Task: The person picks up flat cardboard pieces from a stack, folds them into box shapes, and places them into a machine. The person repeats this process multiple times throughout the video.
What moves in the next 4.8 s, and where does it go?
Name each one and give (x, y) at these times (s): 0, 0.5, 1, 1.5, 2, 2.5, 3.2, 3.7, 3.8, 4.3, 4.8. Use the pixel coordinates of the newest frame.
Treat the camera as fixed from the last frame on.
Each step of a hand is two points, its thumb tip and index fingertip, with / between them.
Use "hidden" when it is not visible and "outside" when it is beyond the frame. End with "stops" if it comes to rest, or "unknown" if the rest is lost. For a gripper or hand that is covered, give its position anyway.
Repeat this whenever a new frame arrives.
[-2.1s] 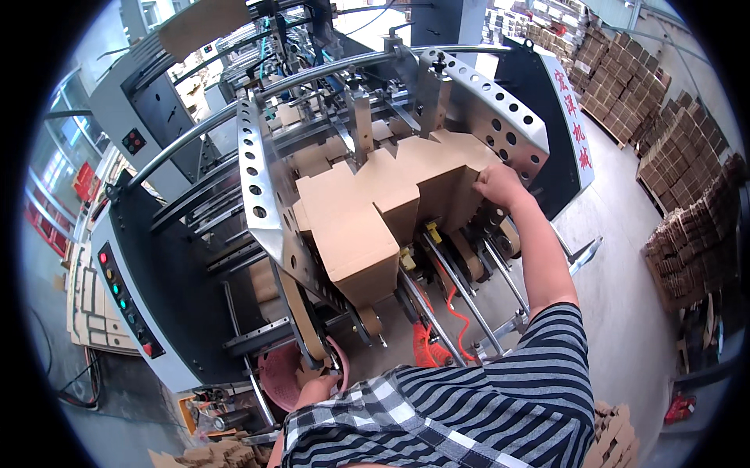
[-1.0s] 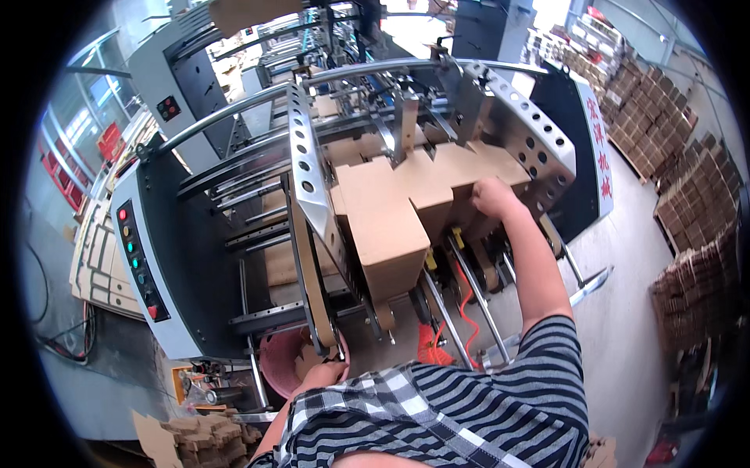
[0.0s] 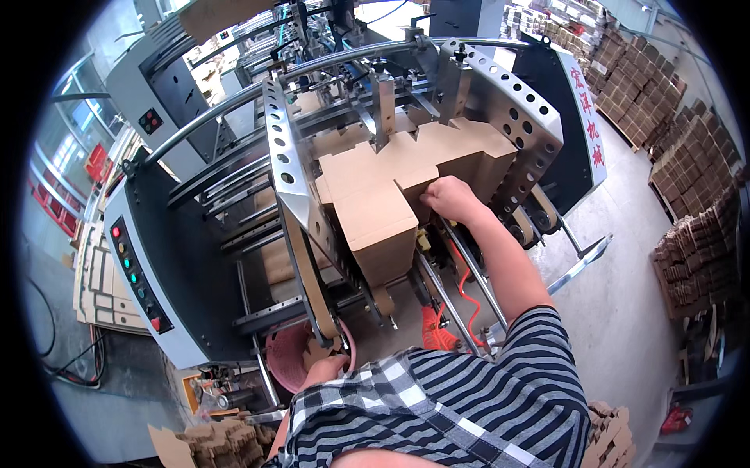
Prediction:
right hand: (423, 202)/(431, 204) (424, 200)/(430, 204) (414, 241)/(416, 217) (419, 233)/(424, 234) (418, 234)/(422, 235) (371, 312)/(379, 308) (476, 188)/(479, 191) (468, 186)/(469, 184) (482, 189)/(484, 186) (492, 182)/(495, 182) (478, 197)/(483, 194)

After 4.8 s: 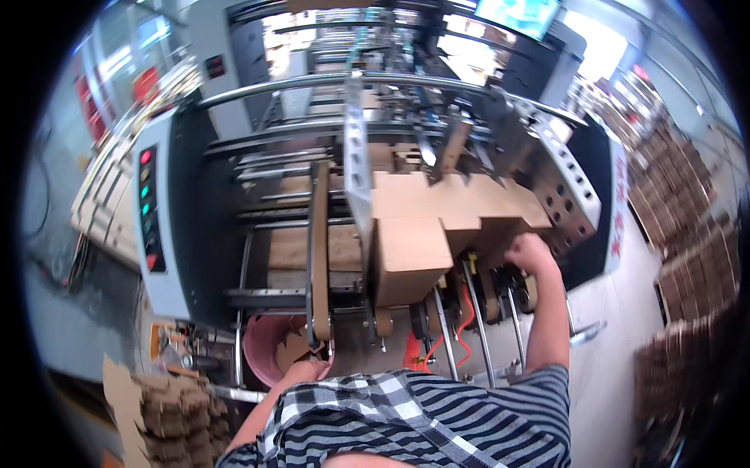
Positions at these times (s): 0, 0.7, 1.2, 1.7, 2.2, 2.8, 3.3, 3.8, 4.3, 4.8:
left hand: (327, 377)/(328, 369) (322, 403)/(320, 391) (304, 453)/(300, 447) outside outside unknown
right hand: (509, 258)/(514, 257) (331, 376)/(315, 365) (317, 421)/(302, 413) outside outside unknown

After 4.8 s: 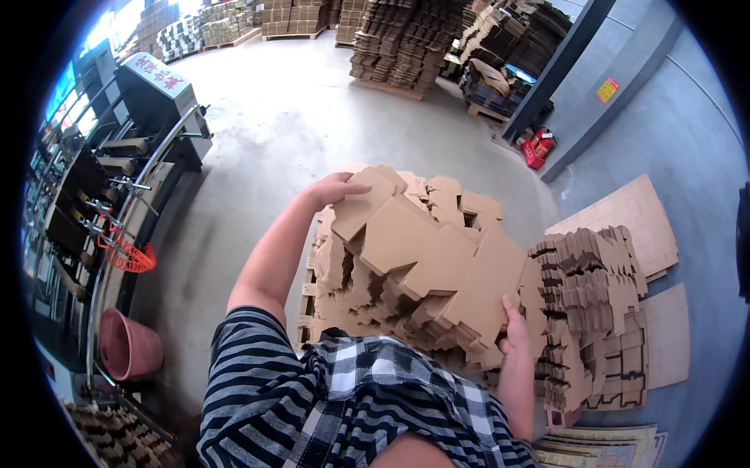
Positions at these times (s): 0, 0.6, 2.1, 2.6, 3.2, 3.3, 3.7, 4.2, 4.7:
stack of flat die-cut cardboard blanks: (428, 252) (425, 251) (440, 252) (440, 256) (441, 252) stops
left hand: (369, 187)/(359, 181) (364, 186)/(360, 190) (347, 247)/(331, 174) (348, 245)/(334, 167) (347, 240)/(336, 163) (345, 238)/(332, 155) (424, 274)/(438, 201) (419, 273)/(434, 206) (419, 267)/(437, 212)
right hand: (505, 297)/(492, 296) (508, 295)/(497, 293) (510, 321)/(524, 293) (513, 320)/(522, 296) (515, 314)/(523, 292) (516, 315)/(523, 294) (512, 313)/(518, 293) (509, 311)/(516, 289) (506, 313)/(512, 291)

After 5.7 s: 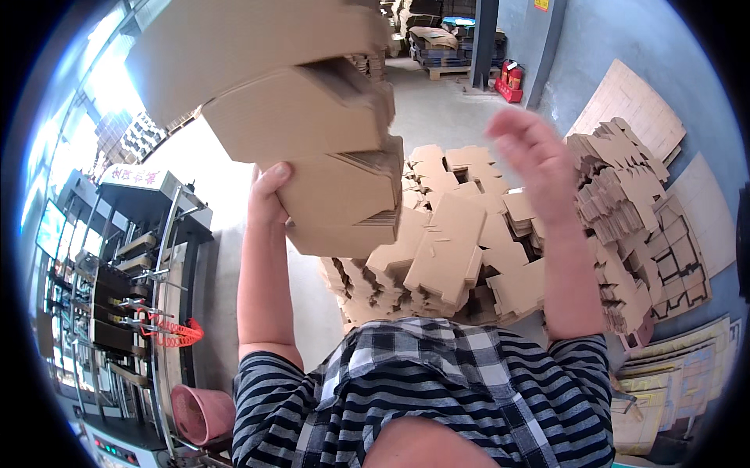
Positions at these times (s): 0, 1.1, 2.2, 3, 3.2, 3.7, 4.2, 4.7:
stack of flat die-cut cardboard blanks: (299, 123) (279, 143) (231, 183) (417, 176) (421, 185) (384, 176) (390, 179) (391, 183)
small cardboard scraps: (436, 240) (436, 240) (436, 240) (436, 240) (436, 240) (439, 238) (445, 251) (431, 224)
left hand: (285, 168)/(295, 137) (264, 223)/(282, 173) (225, 250)/(234, 209) (381, 209)/(375, 139) (385, 214)/(386, 151) (360, 209)/(342, 146) (368, 209)/(356, 153) (373, 211)/(357, 162)
right hand: (502, 143)/(500, 115) (427, 207)/(434, 200) (450, 220)/(455, 207) (510, 222)/(525, 184) (499, 237)/(506, 208) (445, 259)/(444, 238) (453, 261)/(452, 252) (446, 229)/(439, 221)

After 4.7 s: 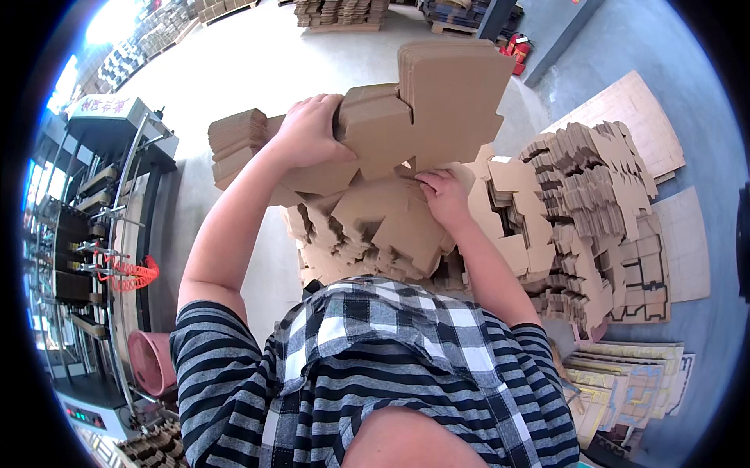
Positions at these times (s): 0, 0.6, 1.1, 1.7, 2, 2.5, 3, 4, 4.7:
stack of flat die-cut cardboard blanks: (375, 126) (378, 137) (384, 138) (388, 138) (387, 137) (386, 136) (381, 135) (380, 136) (193, 146)
small cardboard scraps: (412, 179) (409, 201) (433, 206) (438, 204) (441, 201) (452, 201) (458, 211) (456, 214) (437, 216)
left hand: (350, 156)/(339, 97) (359, 159)/(351, 103) (363, 160)/(354, 105) (364, 160)/(356, 111) (365, 160)/(357, 113) (365, 160)/(358, 109) (354, 161)/(343, 100) (356, 164)/(345, 103) (207, 214)/(177, 179)
right hand: (425, 186)/(419, 176) (412, 215)/(409, 202) (434, 215)/(434, 203) (431, 195)/(474, 174) (432, 199)/(462, 184) (456, 191)/(465, 208) (465, 196)/(463, 212) (452, 204)/(457, 214) (442, 219)/(444, 216)

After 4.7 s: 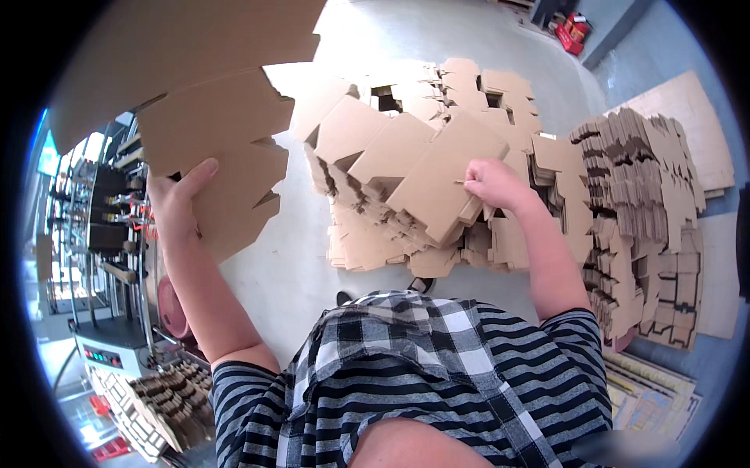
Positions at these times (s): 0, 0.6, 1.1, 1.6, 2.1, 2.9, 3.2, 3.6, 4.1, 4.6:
stack of flat die-cut cardboard blanks: (199, 105) (135, 281) (138, 394) (163, 431) (160, 428) (120, 352) (108, 287) (142, 189) (386, 109) (407, 115)
small cardboard scraps: (464, 183) (477, 155) (203, 254) (138, 296) (152, 313) hidden hidden hidden hidden hidden
left hand: (210, 166)/(187, 136) (161, 325)/(148, 307) (170, 412)/(161, 408) (182, 428)/(181, 434) (169, 417)/(172, 427) (146, 375)/(139, 361) (140, 338)/(133, 316) (151, 269)/(141, 215) (334, 134)/(357, 59) (367, 136)/(390, 66)
right hand: (469, 186)/(471, 183) (450, 138)/(457, 149) (180, 254)/(182, 260) (132, 302)/(133, 300) (139, 310)/(142, 308) (164, 265)/(167, 256) (154, 268)/(154, 239) (212, 325)/(257, 176) (485, 179)/(506, 155) (496, 191)/(530, 154)

